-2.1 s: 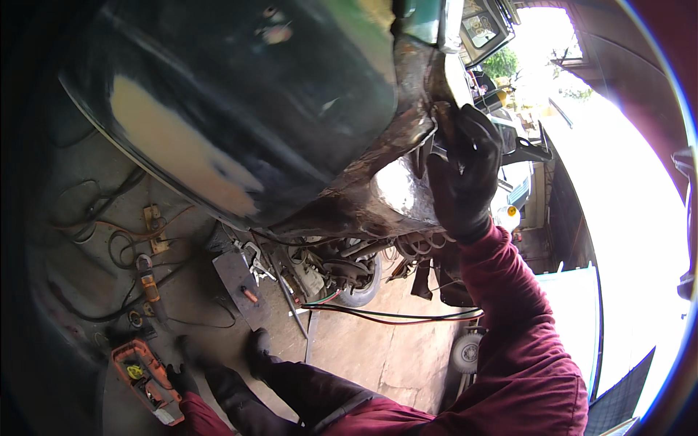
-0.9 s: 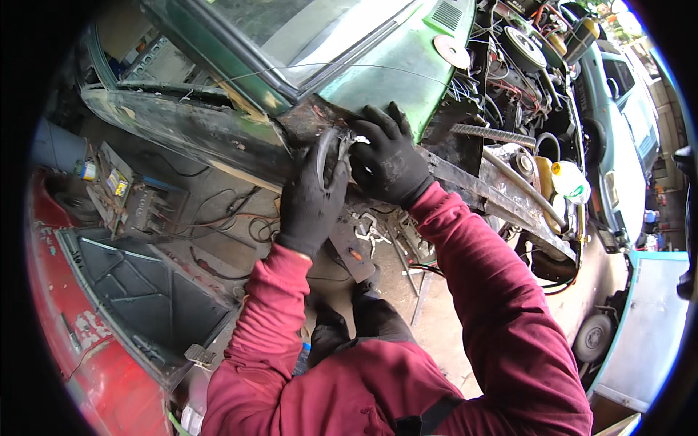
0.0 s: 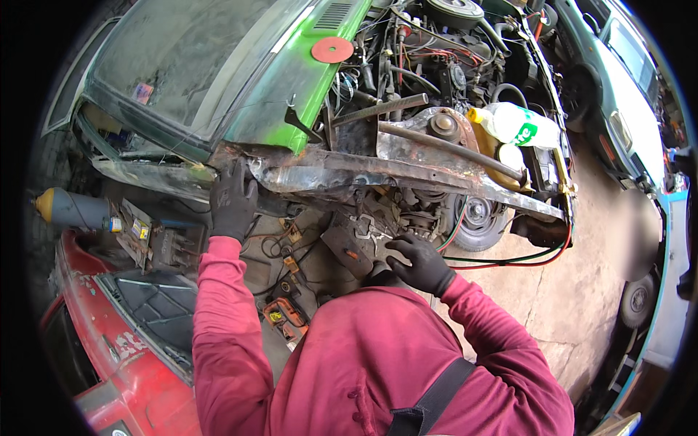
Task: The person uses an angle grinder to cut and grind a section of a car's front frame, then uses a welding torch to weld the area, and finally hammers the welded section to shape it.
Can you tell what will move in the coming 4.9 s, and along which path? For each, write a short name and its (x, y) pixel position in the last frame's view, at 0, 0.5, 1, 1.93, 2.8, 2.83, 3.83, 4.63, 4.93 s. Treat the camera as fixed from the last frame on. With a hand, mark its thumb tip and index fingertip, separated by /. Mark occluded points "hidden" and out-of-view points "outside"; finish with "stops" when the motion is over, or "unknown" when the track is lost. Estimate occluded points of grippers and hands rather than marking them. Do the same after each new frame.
brass welding torch: (562, 172) (562, 172) (562, 170) (588, 179) (590, 256) (566, 255) (372, 313) (389, 317) (383, 309)
orange lighter: (352, 255) (352, 255) (352, 255) (352, 255) (352, 255) (352, 255) (352, 255) (354, 258) (329, 286)
left hand: (250, 182)/(239, 159) (251, 183)/(236, 157) (254, 183)/(242, 160) (270, 207)/(259, 189) (284, 280)/(283, 274) (284, 283)/(284, 279) (343, 284)/(340, 279) (353, 261)/(352, 255) (332, 288)/(328, 281)
right hand: (389, 262)/(386, 247) (578, 194)/(600, 191) (563, 195)/(582, 182) (582, 204)/(596, 203) (590, 279)/(611, 242) (577, 291)/(596, 249) (388, 342)/(388, 335) (405, 345)/(409, 339) (397, 332)/(399, 326)

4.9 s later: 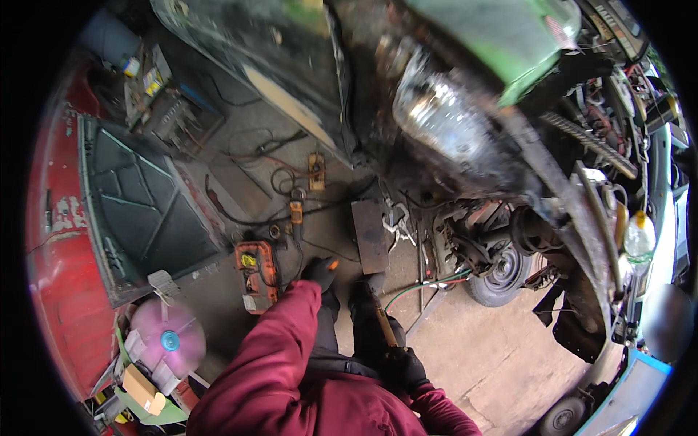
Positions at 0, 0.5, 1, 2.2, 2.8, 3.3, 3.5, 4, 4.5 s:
brass welding torch: (386, 327) (443, 310) (468, 334) (392, 338) (372, 350) (373, 348) (358, 328) (336, 312) (351, 321)
orange lighter: (333, 265) (332, 244) (332, 170) (278, 126) (210, 179) (178, 190) hidden hidden hidden
left hand: (335, 268)/(333, 257) (318, 271)/(316, 262) (352, 168)/(364, 166) (272, 76)/(304, 106) (183, 130)/(231, 154) (196, 180)/(206, 208) (297, 315)/(313, 310) (325, 297)/(342, 290) (340, 304)/(361, 293)
right hand: (388, 358)/(392, 351) (433, 387)/(444, 370) outside/(435, 422) outside/(376, 435) outside/(399, 432) outside/(405, 427) outside/(383, 417) (386, 402)/(386, 381) (397, 407)/(400, 376)

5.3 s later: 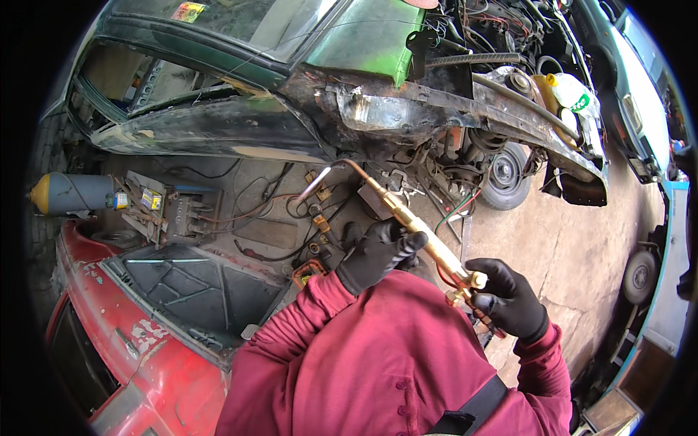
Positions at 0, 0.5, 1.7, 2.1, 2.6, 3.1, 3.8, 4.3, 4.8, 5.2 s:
brass welding torch: (418, 230) (478, 221) (474, 206) (433, 178) (409, 163) stops
orange lighter: hidden hidden hidden (384, 182) (361, 166) stops
left hand: (425, 234)/(417, 246) (480, 311)/(501, 280) (470, 280)/(475, 246) (421, 173)/(408, 142) (396, 153)/(387, 132) (391, 156)/(383, 135) (390, 153)/(385, 133) stops
right hand: (473, 297)/(469, 267) (510, 290)/(511, 272) (507, 283)/(509, 261) (468, 274)/(479, 241) (446, 258)/(453, 219) (441, 251)/(448, 214) stops

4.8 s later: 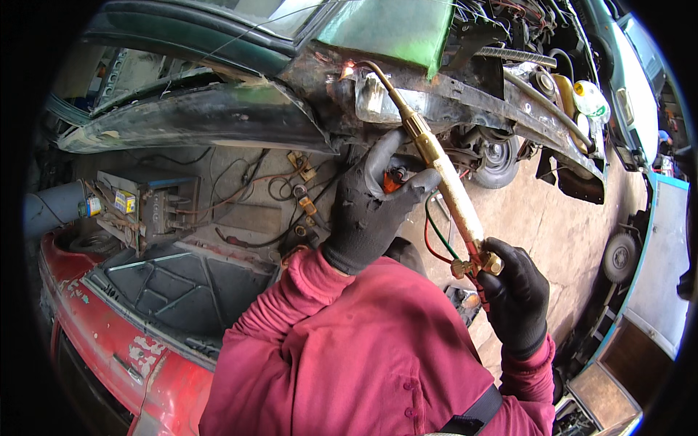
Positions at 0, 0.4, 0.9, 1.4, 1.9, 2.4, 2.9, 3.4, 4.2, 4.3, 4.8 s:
brass welding torch: (447, 180) (448, 183) (448, 182) (448, 182) (479, 202) (457, 182) (456, 179) (455, 179) (508, 207) (511, 214) (504, 214)
orange lighter: (392, 181) (392, 181) (392, 181) (391, 181) (425, 227) (396, 187) (394, 183) (392, 183) hidden hidden hidden
left hand: (436, 172)/(423, 146) (437, 170)/(424, 148) (438, 172)/(425, 142) (433, 175)/(420, 144) (463, 238)/(446, 182) (436, 185)/(401, 127) (433, 181)/(401, 121) (430, 183)/(401, 124) (488, 316)/(521, 289) (501, 317)/(531, 302) (500, 322)/(521, 309)
right hand: (475, 275)/(487, 242) (477, 275)/(489, 242) (476, 275)/(489, 240) (473, 273)/(488, 239) (506, 299)/(520, 268) (486, 280)/(504, 246) (486, 279)/(502, 243) (484, 278)/(500, 243) (532, 307)/(534, 284) (534, 308)/(535, 284) (523, 318)/(527, 292)

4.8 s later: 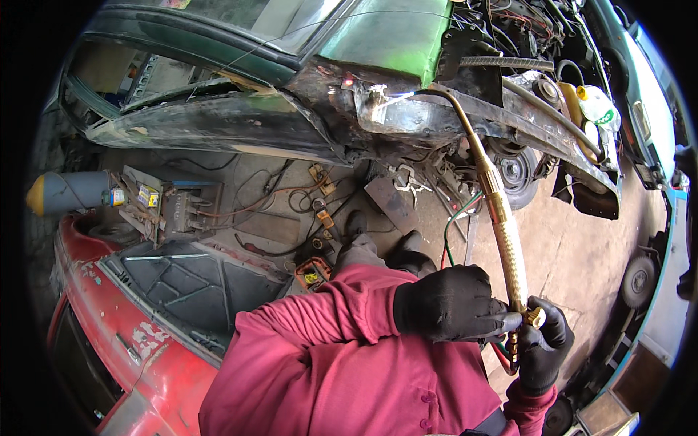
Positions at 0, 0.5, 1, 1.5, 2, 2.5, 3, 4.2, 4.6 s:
brass welding torch: (502, 220) (469, 211) (454, 210) (426, 194) (424, 194) (423, 191) (424, 193) (428, 195) (431, 192)
left hand: (493, 333)/(515, 318) (453, 318)/(473, 313) (428, 272)/(429, 238) (410, 197)/(412, 178) (410, 194)/(410, 177) (410, 194)/(410, 176) (412, 193)/(411, 176) (412, 198)/(415, 184) (413, 195)/(416, 181)
right hand: (521, 333)/(528, 305) (486, 333)/(497, 305) (463, 318)/(480, 285) (445, 298)/(460, 269) (440, 297)/(455, 265) (439, 293)/(457, 263) (441, 293)/(458, 263) (445, 301)/(463, 267) (446, 299)/(466, 265)

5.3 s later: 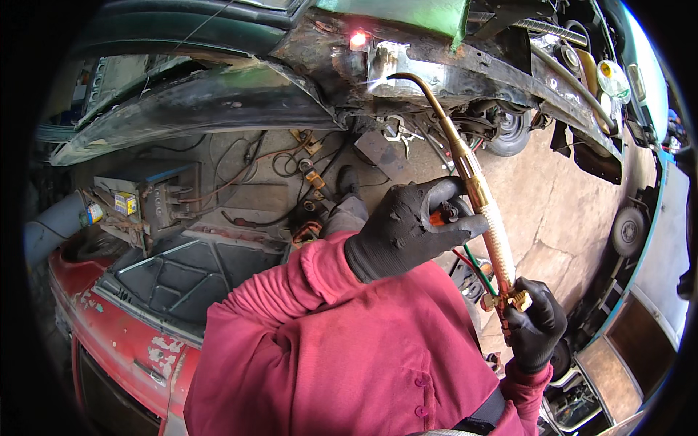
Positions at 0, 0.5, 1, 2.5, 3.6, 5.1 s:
brass welding torch: (485, 213) (478, 184) (472, 181) (576, 200) (618, 116) hidden
orange lighter: (438, 217) (424, 192) (415, 185) (548, 219) hidden hidden
hammer with ribbed steel handle: (546, 27) (546, 27) (546, 27) (546, 27) (546, 27) (527, 23)
left hand: (480, 228)/(472, 208) (472, 199)/(464, 184) (466, 188)/(458, 174) (570, 228)/(571, 194) (360, 245)/(353, 247) unknown
right hand: (503, 311)/(518, 282) (498, 298)/(512, 264) (492, 294)/(506, 258) (555, 285)/(573, 243) (612, 134)/(626, 134) (533, 32)/(529, 17)

